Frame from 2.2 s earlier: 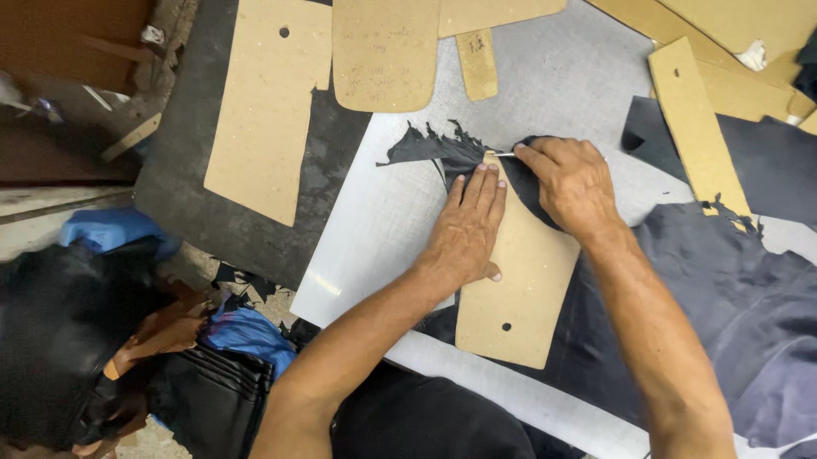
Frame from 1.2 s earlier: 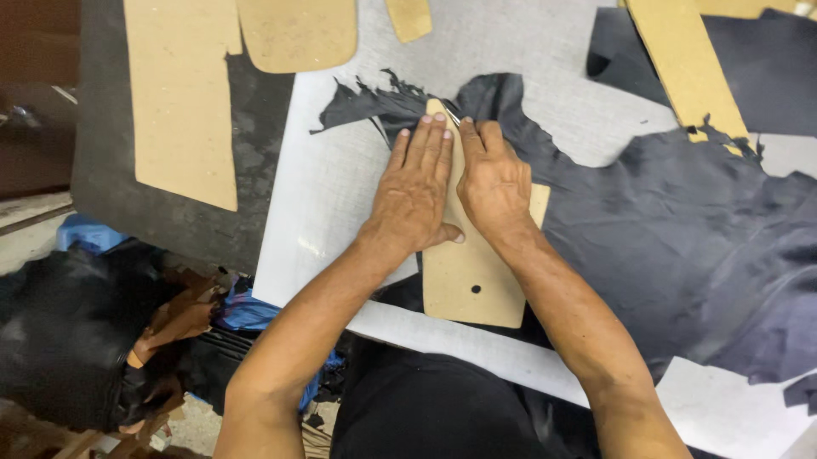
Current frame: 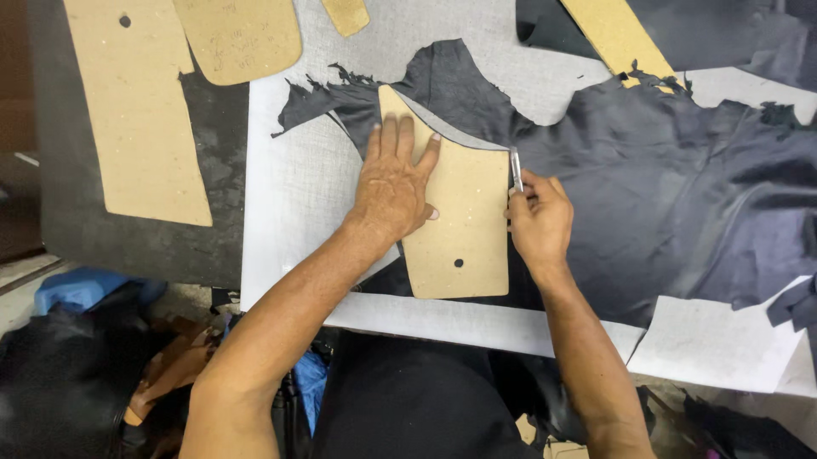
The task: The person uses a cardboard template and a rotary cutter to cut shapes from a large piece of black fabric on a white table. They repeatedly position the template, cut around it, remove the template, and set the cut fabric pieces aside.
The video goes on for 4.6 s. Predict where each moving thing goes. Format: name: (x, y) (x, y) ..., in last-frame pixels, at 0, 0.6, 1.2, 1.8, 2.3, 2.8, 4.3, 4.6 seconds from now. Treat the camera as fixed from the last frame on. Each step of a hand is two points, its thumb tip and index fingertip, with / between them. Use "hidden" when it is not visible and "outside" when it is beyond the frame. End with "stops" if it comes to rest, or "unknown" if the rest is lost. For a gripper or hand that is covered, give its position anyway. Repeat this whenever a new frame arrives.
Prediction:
silver utility knife: (516, 172) (495, 286) (410, 161) (395, 142) (423, 231) (449, 313) (499, 302) (508, 263)
curved cardboard template with hole and writing: (453, 204) (443, 200) (478, 236) (461, 180) (484, 222) (475, 220) outside outside
large black fabric sheet: (651, 204) (651, 204) (651, 204) (651, 204) (651, 204) (651, 204) (651, 204) (620, 186)
left hand: (438, 218)/(437, 137) (426, 231)/(450, 151) (440, 180)/(454, 141) (441, 179)/(453, 142) (464, 176)/(471, 137) (464, 182)/(473, 154) (316, 67)/(324, 45) (414, 137)/(425, 110)
right hand: (518, 194)/(519, 176) (490, 299)/(497, 285) (405, 186)/(416, 162) (395, 164)/(400, 144) (398, 231)/(416, 214) (457, 330)/(448, 311) (492, 302)/(502, 305) (492, 267)/(493, 253)

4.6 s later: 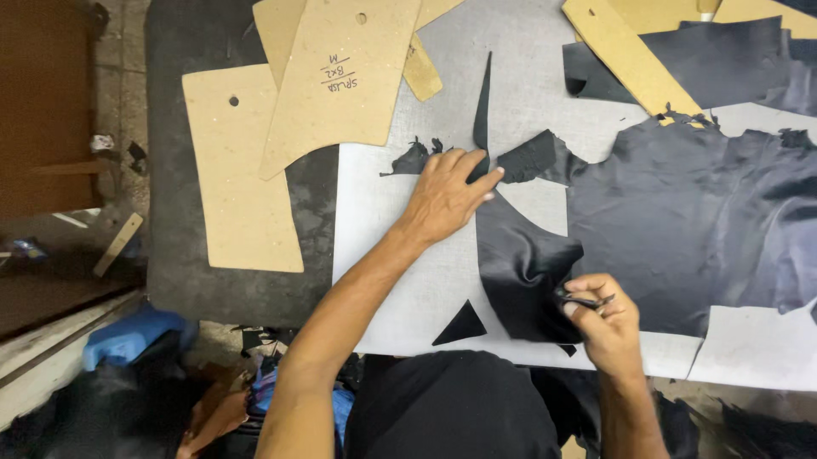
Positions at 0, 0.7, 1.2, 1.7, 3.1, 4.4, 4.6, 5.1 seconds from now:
silver utility knife: (585, 302) (483, 320) outside (676, 341) (769, 142) (784, 261) stops
large black fabric sheet: (683, 223) (734, 228) (723, 244) (737, 244) (599, 203) (631, 174) (668, 188) (611, 192)
black fabric panel with curved edge: (526, 274) (481, 312) outside outside stops
left hand: (487, 197)/(496, 173) (484, 174)/(477, 174) (481, 172)/(475, 172) (455, 171)/(445, 170) (514, 224)/(494, 206) (577, 332)/(588, 303) (592, 323)/(595, 304) (629, 328)/(638, 293)
right hand: (568, 307)/(568, 294) (501, 329)/(498, 324) outside (673, 348)/(676, 356) (772, 178)/(773, 163) (708, 312)/(722, 295) (701, 323)/(706, 307) (722, 304)/(733, 291)

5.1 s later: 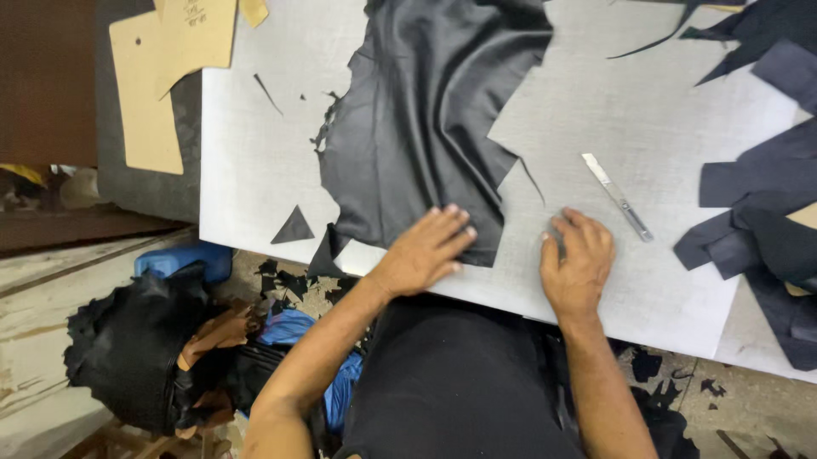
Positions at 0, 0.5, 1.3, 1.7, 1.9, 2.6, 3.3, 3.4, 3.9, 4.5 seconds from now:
curved cardboard template with hole and writing: (195, 28) (195, 28) (195, 28) (157, 41) (144, 51) (419, 198) (415, 191) (411, 196) (403, 189) (402, 188)
large black fabric sheet: (428, 115) (429, 113) (432, 88) (421, 101) stops
left hand: (454, 255)/(463, 219) (376, 241)/(366, 189) (254, 145)/(252, 127) (155, 94)/(128, 80) (131, 87)/(134, 79) (350, 175)/(347, 149) (379, 212)/(356, 158) (376, 217)/(352, 162) (371, 216)/(338, 160) (370, 213)/(340, 158)
right hand: (546, 231)/(555, 215) (525, 121)/(539, 119) (338, 220)/(361, 171) (313, 211)/(335, 164) (437, 197)/(436, 186) (518, 271)/(526, 256) (475, 264)/(484, 247) (492, 266)/(503, 248) (481, 251)/(483, 239) (490, 249)/(500, 231)

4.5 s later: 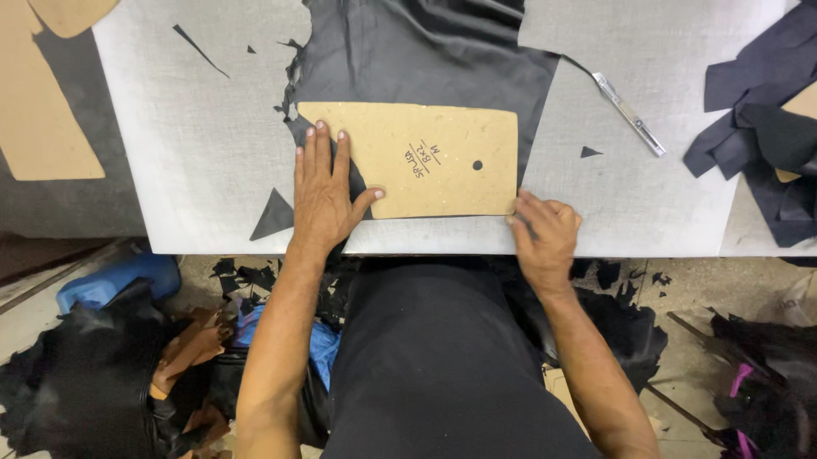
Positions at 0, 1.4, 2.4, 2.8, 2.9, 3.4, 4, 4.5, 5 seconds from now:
silver utility knife: (629, 115) (289, 62) (500, 136) (527, 136) (529, 143) (514, 253) (343, 161) (389, 210) (407, 243)
curved cardboard template with hole and writing: (428, 158) (356, 162) (395, 172) (408, 174) (414, 181) (413, 185) (445, 190) (446, 183) (437, 179)
left hand: (383, 191)/(338, 131) (371, 206)/(313, 136) (383, 212)/(311, 141) (485, 220)/(485, 154) (485, 219)/(495, 152) (485, 210)/(498, 149) (378, 140)/(384, 142) (375, 130)/(384, 136) (395, 190)/(397, 137)
right hand: (522, 210)/(532, 190) (300, 95)/(281, 94) (518, 150)/(494, 127) (552, 151)/(534, 131) (549, 155)/(534, 134) (516, 254)/(521, 234) (358, 186)/(350, 166) (393, 219)/(390, 206) (425, 263)/(406, 244)

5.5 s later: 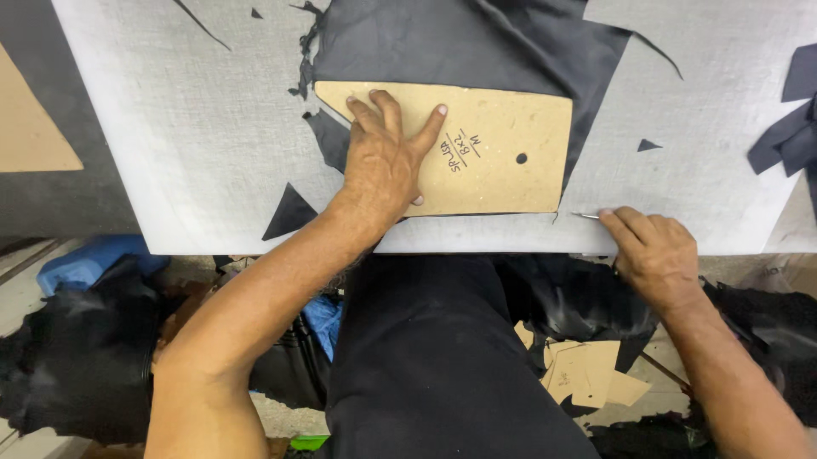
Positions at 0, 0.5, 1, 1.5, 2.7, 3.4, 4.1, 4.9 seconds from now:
silver utility knife: (594, 217) (575, 252) (627, 293) (664, 322) (557, 206) (580, 217) outside outside
curved cardboard template with hole and writing: (466, 150) (451, 176) (518, 266) (577, 366) stops
large black fabric sheet: (466, 38) (466, 38) outside outside outside outside outside outside
black fabric panel with curved edge: hidden hidden (458, 178) (489, 193) (436, 161) (470, 211) (787, 222) outside
left hand: (419, 197)/(440, 105) (454, 220)/(452, 149) (534, 175)/(560, 147) (547, 195)/(571, 164) (445, 204)/(449, 146) (408, 156)/(419, 124) (456, 124)/(448, 121) outside
right hand: (608, 235)/(585, 207) (571, 249)/(603, 222) (606, 339)/(604, 335) (660, 311)/(665, 312) (538, 199)/(546, 193) (565, 203)/(573, 196) outside outside

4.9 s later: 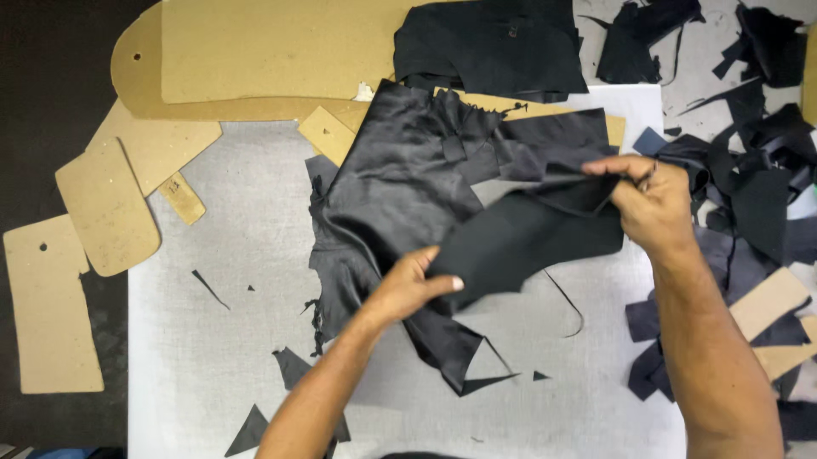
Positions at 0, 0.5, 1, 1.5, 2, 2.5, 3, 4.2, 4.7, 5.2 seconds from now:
silver utility knife: (672, 279) (641, 181) (465, 382) (469, 366) (482, 352) (419, 423) (431, 283) (544, 353) (550, 291) (542, 315)
large black fabric sheet: (389, 217) (389, 217) (397, 258) (378, 240) (392, 230) (344, 283) (355, 378) (398, 323) (404, 321) (388, 332)
black fabric panel with curved edge: (543, 223) (549, 105) hidden hidden hidden hidden hidden hidden hidden hidden
black fabric panel with curved edge: (526, 242) (550, 110) hidden hidden hidden hidden hidden hidden hidden hidden
curved black fabric scrap: (294, 370) (294, 370) (303, 415) (129, 371) (160, 370) (246, 458) hidden hidden hidden hidden
left hand: (461, 285)/(467, 259) (355, 217)/(342, 197) (318, 451)/(307, 444) (177, 373)/(187, 355) (206, 382)/(203, 370) outside/(263, 445) (321, 372)/(301, 364) (384, 400)/(364, 351) (298, 348)/(280, 352) (295, 355)/(280, 347)
right hand: (617, 188)/(593, 171) (631, 190)/(638, 174) (460, 384)/(477, 376) (450, 367)/(473, 366) (478, 355)/(484, 360) (416, 436)/(413, 426) (416, 313)/(435, 290) (527, 351)/(557, 335) (535, 303)/(562, 297) (529, 313)/(544, 315)

